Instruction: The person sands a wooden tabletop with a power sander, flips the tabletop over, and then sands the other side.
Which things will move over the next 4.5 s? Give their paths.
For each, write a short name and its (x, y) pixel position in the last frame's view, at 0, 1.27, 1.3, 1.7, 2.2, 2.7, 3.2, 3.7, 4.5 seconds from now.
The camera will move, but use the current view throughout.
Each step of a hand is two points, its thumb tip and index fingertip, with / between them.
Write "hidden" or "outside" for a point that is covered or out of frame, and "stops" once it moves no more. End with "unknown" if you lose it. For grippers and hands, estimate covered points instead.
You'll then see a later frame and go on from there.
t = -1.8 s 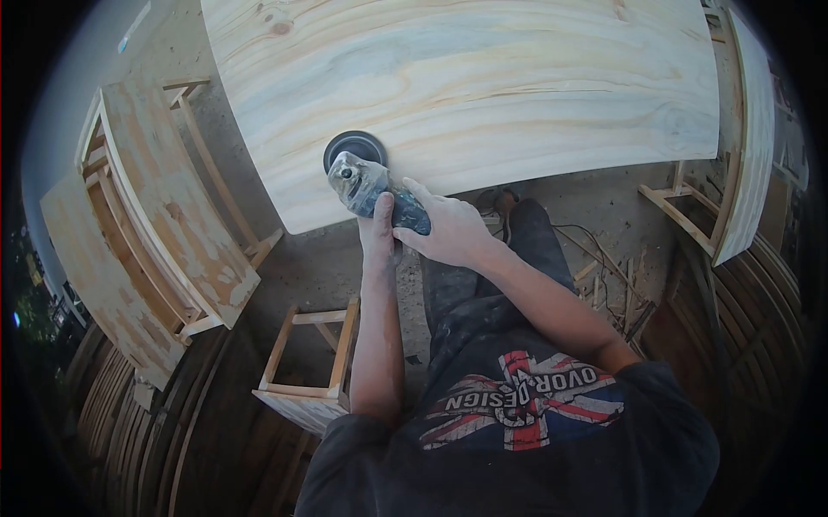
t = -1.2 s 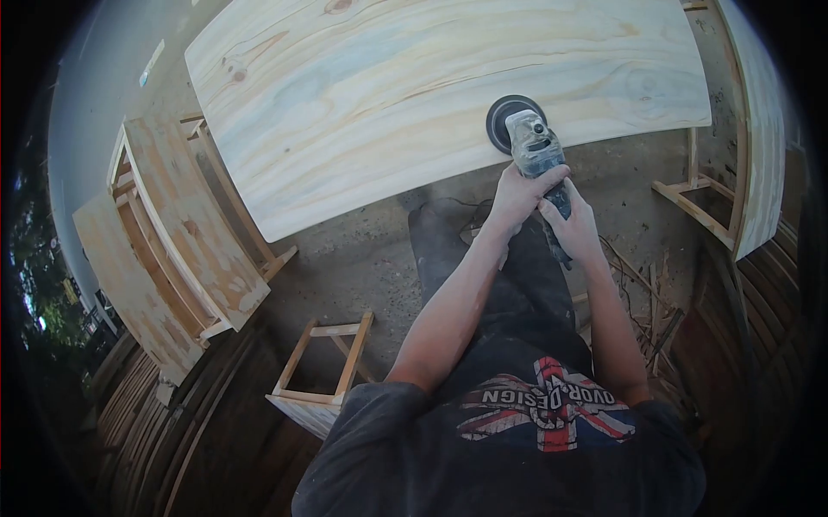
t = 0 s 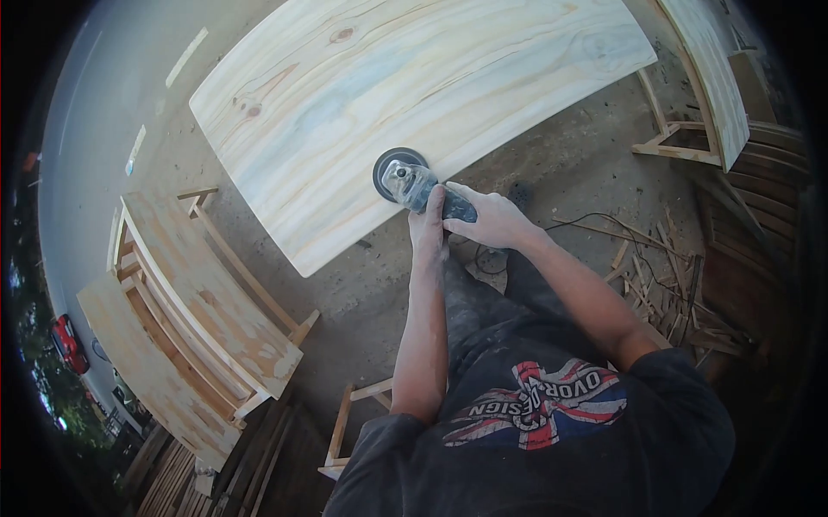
power disc sander: (419, 189) (635, 367) (634, 371) (607, 412) (625, 424) (624, 421) (630, 431) stops
smooth pale wooden table: (395, 103) (395, 103) (395, 103) (395, 103) (395, 103) (395, 103) (395, 103) (395, 103) (368, 80)
left hand: (436, 186)/(438, 186) (589, 386)/(595, 361) (589, 387)/(599, 361) (563, 410)/(582, 394) (455, 379)/(440, 374) (491, 390)/(476, 387) (489, 361)/(484, 366) (434, 209)/(441, 206) (427, 168)/(450, 172)
right hand: (448, 228)/(454, 187) (631, 357)/(622, 334) (630, 358)/(620, 338) (607, 399)/(603, 398) (622, 416)/(616, 419) (623, 413)/(617, 415) (613, 401)/(617, 405) (646, 223)/(650, 214) outside

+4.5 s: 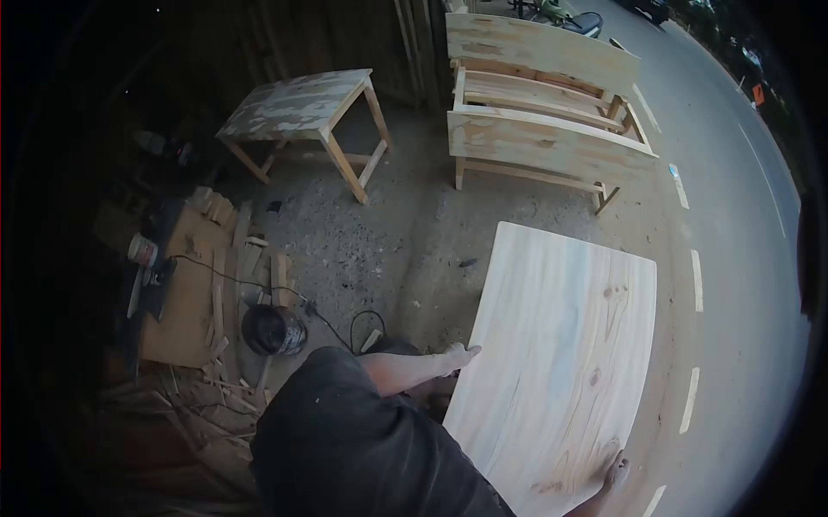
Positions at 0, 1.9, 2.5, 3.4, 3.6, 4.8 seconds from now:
smooth pale wooden table: (559, 368) (146, 110) (109, 143) (93, 161) (95, 165) (102, 168)
left hand: (482, 349)/(464, 359) (160, 208)/(160, 179) (182, 215)/(187, 221) unknown
right hand: (617, 453)/(624, 462) (118, 122)/(111, 144) (116, 175)/(106, 187) (115, 158)/(116, 150) (116, 155)/(119, 145) (114, 164)/(113, 169)

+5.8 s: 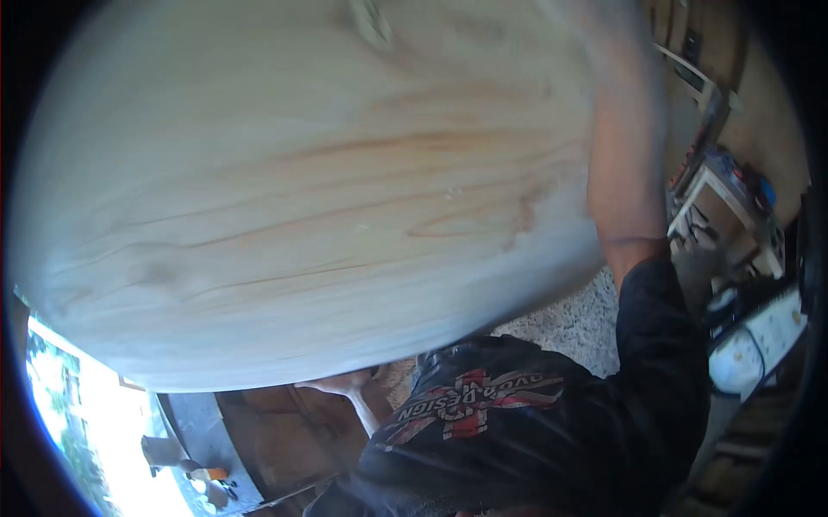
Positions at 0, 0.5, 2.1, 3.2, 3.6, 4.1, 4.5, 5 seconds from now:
smooth pale wooden table: (336, 194) (392, 196) (371, 251) (256, 300) (256, 300) hidden hidden hidden
left hand: (298, 380)/(298, 344) (381, 344)/(388, 328) (389, 330)/(387, 302) outside outside unknown
right hand: outside (390, 106)/(409, 110) (378, 190)/(381, 176) outside outside outside outside outside

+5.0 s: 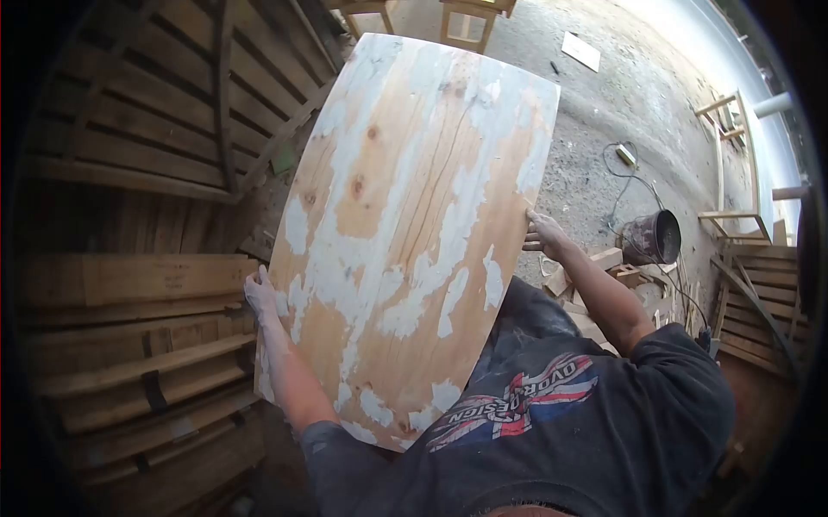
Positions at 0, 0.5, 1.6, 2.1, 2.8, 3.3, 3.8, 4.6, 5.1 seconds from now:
wooden table with white filler patches: (404, 233) (418, 194) (688, 96) (724, 92) (710, 47) (703, 34) (696, 39) (745, 63) (758, 121)
left hand: (261, 264)/(256, 272) (270, 263)/(277, 287) outside/(568, 0) (658, 9)/(642, 8) outside outside outside (699, 69)/(696, 71) (669, 141)/(661, 138)
right hand: (527, 209)/(522, 218) (531, 199)/(526, 211) (712, 173)/(700, 180) (732, 160)/(723, 164) (715, 112)/(707, 117) (707, 82)/(700, 88) (700, 85)/(693, 90) (697, 111)/(694, 118) (650, 264)/(641, 261)

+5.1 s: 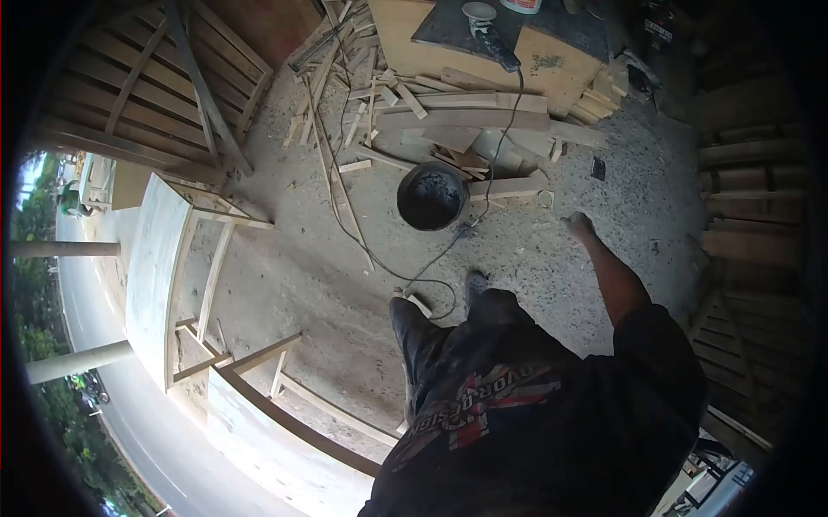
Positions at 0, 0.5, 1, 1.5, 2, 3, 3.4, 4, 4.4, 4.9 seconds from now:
power disc sander: (489, 37) (489, 37) (483, 36) (493, 206) (507, 386) (395, 482) (392, 497) (460, 516) (426, 509) (346, 472)
left hand: (429, 357)/(428, 359) (443, 317)/(440, 321) (530, 288)/(522, 296) (533, 222)/(508, 239) (540, 396)/(531, 382) (391, 478)/(395, 466) (384, 495)/(391, 485) (453, 511)/(456, 503) (417, 504)/(421, 496) (334, 469)/(342, 461)
right hand: (559, 219)/(566, 226) (525, 121)/(535, 111) (484, 63)/(500, 51) (550, 211)/(531, 196) (489, 368)/(484, 379) (412, 474)/(391, 467) (399, 490)/(391, 484) (465, 506)/(448, 505) (433, 498)/(417, 494) (353, 464)/(341, 456)

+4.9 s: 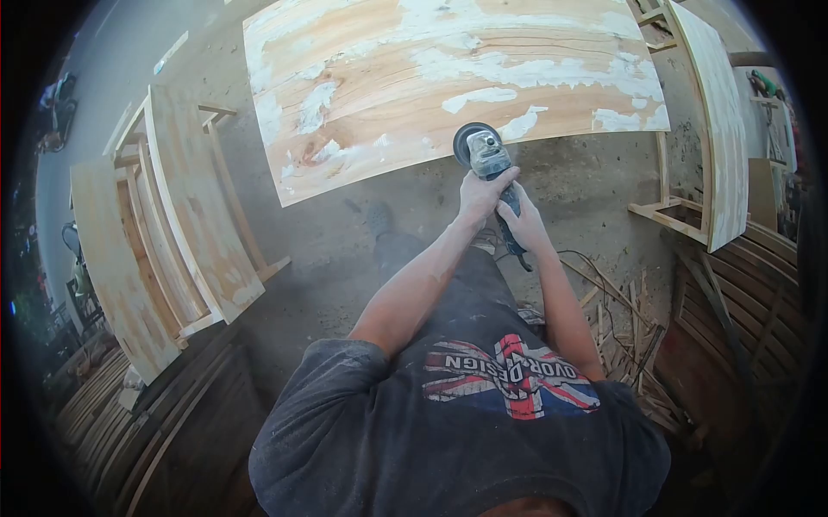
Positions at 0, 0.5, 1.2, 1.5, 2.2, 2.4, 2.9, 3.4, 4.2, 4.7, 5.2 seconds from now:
power disc sander: (490, 165) (422, 170) (305, 191) (363, 171) (493, 141) (438, 145) (269, 177) (374, 143) (397, 145) (372, 148) (437, 150)
left hand: (514, 172)/(503, 171) (444, 174)/(439, 175) (318, 182)/(324, 184) (381, 162)/(385, 167) (517, 149)/(502, 149) (458, 148)/(442, 150) (277, 171)/(284, 170) (397, 145)/(400, 152) (418, 153)/(416, 161) (392, 151)/(395, 158) (455, 162)/(450, 166)
right hand: (498, 202)/(509, 179) (438, 207)/(449, 180) (324, 217)/(334, 186) (389, 201)/(395, 169) (502, 175)/(503, 161) (451, 174)/(457, 157) (286, 201)/(292, 181) (393, 178)/(405, 154) (407, 186)/(421, 161) (384, 185)/(402, 159) (433, 190)/(456, 169)

